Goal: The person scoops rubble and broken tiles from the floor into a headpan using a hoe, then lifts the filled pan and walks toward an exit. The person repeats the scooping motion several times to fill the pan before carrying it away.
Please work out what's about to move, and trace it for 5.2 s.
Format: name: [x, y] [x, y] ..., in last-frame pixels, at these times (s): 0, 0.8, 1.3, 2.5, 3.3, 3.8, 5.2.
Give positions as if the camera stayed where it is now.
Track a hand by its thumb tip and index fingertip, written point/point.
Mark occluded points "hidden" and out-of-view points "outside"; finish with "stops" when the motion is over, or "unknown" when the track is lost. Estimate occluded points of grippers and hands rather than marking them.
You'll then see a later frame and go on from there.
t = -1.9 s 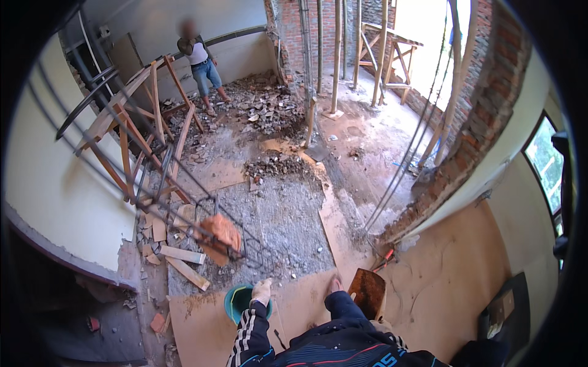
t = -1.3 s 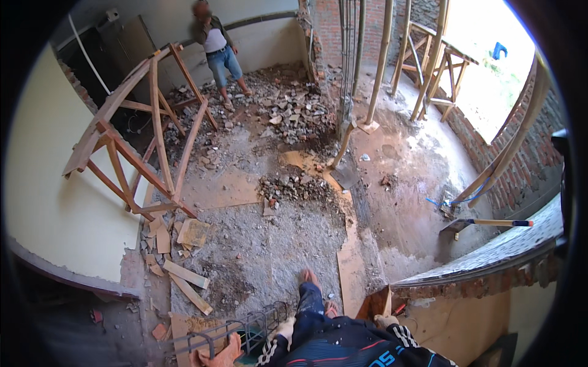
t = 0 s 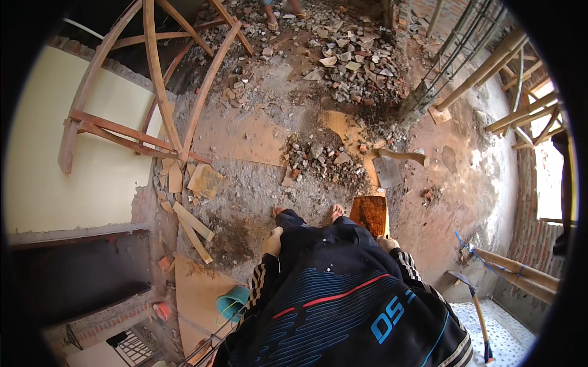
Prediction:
orange plastic scoop pan: [369, 216] [375, 202] [364, 196] [369, 196] [365, 186] [365, 191] [363, 192]
left hand: [279, 227]/[281, 230] [296, 244]/[294, 239] [289, 238]/[286, 236] [293, 229]/[291, 227] [293, 232]/[291, 229] unknown
right hand: [376, 238]/[376, 242] [383, 224]/[390, 227] [370, 214]/[378, 218] [376, 219]/[381, 222] [374, 205]/[380, 209] [374, 212]/[379, 217] [371, 215]/[376, 220]

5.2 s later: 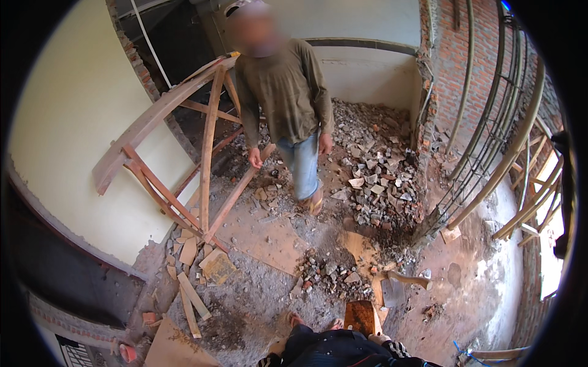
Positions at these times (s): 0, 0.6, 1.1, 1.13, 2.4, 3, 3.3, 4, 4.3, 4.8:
orange plastic scoop pan: [362, 317] [368, 324] [374, 338] [375, 340] [401, 353] [413, 350] [416, 351] outside [422, 343] [433, 316]
wooden-handled hoe: [393, 277] [393, 277] [393, 277] [393, 277] [393, 277] [393, 277] [393, 277] [360, 278] [312, 283] [262, 323]
left hand: [288, 341]/[286, 339] [287, 350]/[284, 347] [282, 342]/[284, 349] [280, 344]/[281, 351] outside [354, 333]/[347, 336] [406, 289]/[399, 304] [347, 274]/[355, 282] [321, 294]/[325, 301] [265, 327]/[270, 332]
right hand: [366, 338]/[370, 342] [377, 343]/[384, 338] [373, 364]/[383, 361] [374, 366]/[384, 363] outside/[414, 366] outside outside outside [416, 365]/[414, 366] [439, 340]/[438, 340]

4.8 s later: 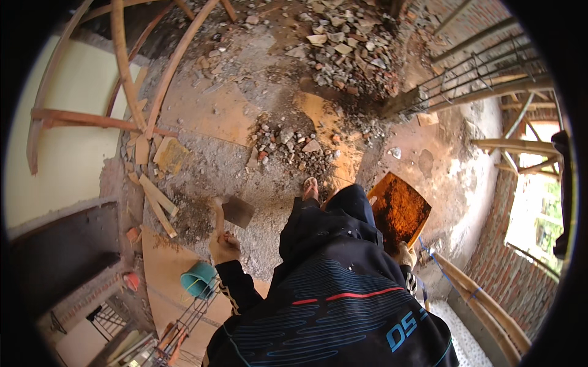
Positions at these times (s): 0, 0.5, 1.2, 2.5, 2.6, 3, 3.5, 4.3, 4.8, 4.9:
orange plastic scoop pan: [399, 211] [368, 222] [342, 220] [255, 213] [256, 211] [258, 208] [239, 151] [290, 166] [256, 156] [272, 160]
wooden-handled hoe: [220, 213] [229, 251] [193, 207] [200, 161] stops
left hand: [215, 228]/[221, 232] [209, 273]/[219, 271] [172, 219]/[178, 225] [116, 173]/[118, 175] [115, 195]/[125, 195] [210, 214]/[209, 211] [222, 167]/[213, 158] [274, 178]/[266, 165] [248, 168]/[232, 159] [264, 178]/[248, 163]
right hand: [402, 241]/[402, 240] [384, 245]/[386, 243] [357, 237]/[369, 240] [281, 227]/[287, 230] [277, 227]/[293, 231] [242, 237]/[244, 232] [240, 172]/[245, 168] [275, 184]/[286, 184] [252, 175]/[263, 172] [266, 183]/[278, 179]

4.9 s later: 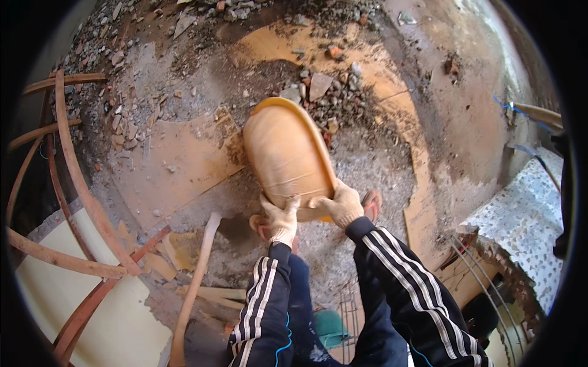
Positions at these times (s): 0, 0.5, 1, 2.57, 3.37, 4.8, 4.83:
orange plastic scoop pan: [288, 158] [291, 184] [292, 217] [296, 207] stops
wooden-handled hoe: [207, 244] [207, 244] [207, 244] [207, 244] [211, 292] [240, 189] [239, 178]
left hand: [300, 195]/[261, 192] [303, 225]/[285, 209] [261, 252]/[263, 248] [189, 316]/[200, 308] outside [269, 220]/[264, 227] [265, 208]/[259, 214]
right hand: [312, 202]/[323, 178] [322, 234]/[333, 205] [309, 266]/[308, 259] [358, 299]/[374, 286] [313, 333]/[315, 307] outside/[240, 364] outside/[243, 363]

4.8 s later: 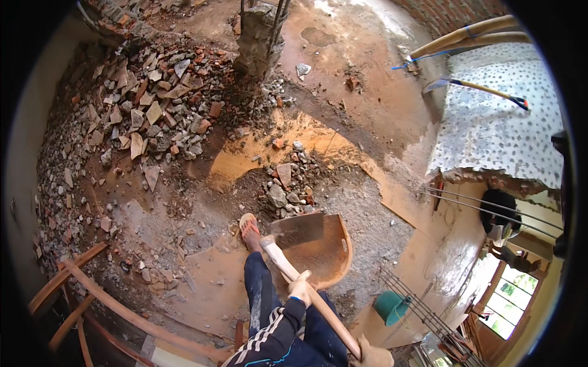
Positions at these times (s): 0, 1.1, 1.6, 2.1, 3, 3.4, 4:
wooden-handled hoe: [285, 262] [291, 247] [281, 201] [292, 176] [291, 272] [241, 224] [283, 246]
left hand: [311, 267]/[309, 272] [312, 268]/[308, 271] [313, 243]/[303, 241] [310, 214]/[294, 213] [308, 294]/[305, 291] [263, 232]/[260, 234] [309, 258]/[304, 261]
right hand: [350, 362]/[360, 335] [339, 338]/[342, 328] [329, 300]/[334, 290] [318, 268]/[323, 258] [339, 355]/[342, 351] [315, 277]/[315, 275] [346, 307]/[350, 298]

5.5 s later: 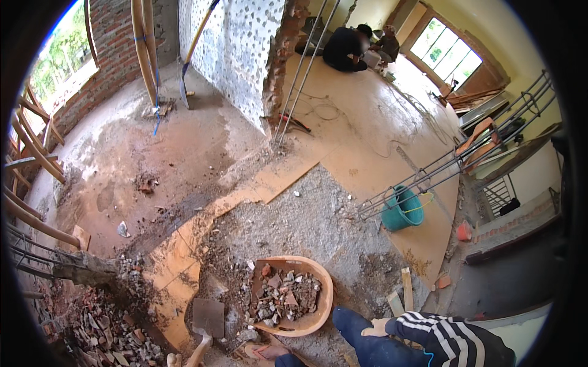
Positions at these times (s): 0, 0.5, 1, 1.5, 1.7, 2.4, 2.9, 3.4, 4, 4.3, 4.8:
orange plastic scoop pan: [291, 295] [291, 295] [291, 295] [291, 295] [288, 294] [291, 298] [296, 304] [299, 311] [278, 313] stops
large grey concrete chunk: [248, 336] [248, 336] [250, 341] [262, 325] [292, 296] [286, 294] [299, 302] [300, 307] [277, 310] stops
handful of small rubble: hidden hidden hidden hidden hidden hidden [247, 293] [247, 293] [247, 293] [242, 299] [300, 317]
left hand: [193, 359]/[193, 354] [253, 356]/[256, 362] [245, 339]/[245, 350] [273, 323]/[253, 326] [281, 325]/[267, 328] [283, 332]/[282, 334] [285, 339]/[286, 340] [285, 345]/[281, 348] [244, 323]/[238, 330] [242, 306]/[236, 308] [292, 320]/[286, 320]
right hand: [363, 336]/[374, 324] [338, 306]/[343, 286] [330, 282]/[338, 264] [328, 282]/[333, 263] [323, 277]/[325, 260] [320, 269]/[316, 261] [330, 282]/[327, 272] [311, 278]/[310, 266] [239, 271]/[238, 257] [239, 300]/[234, 291] [295, 318]/[290, 311]

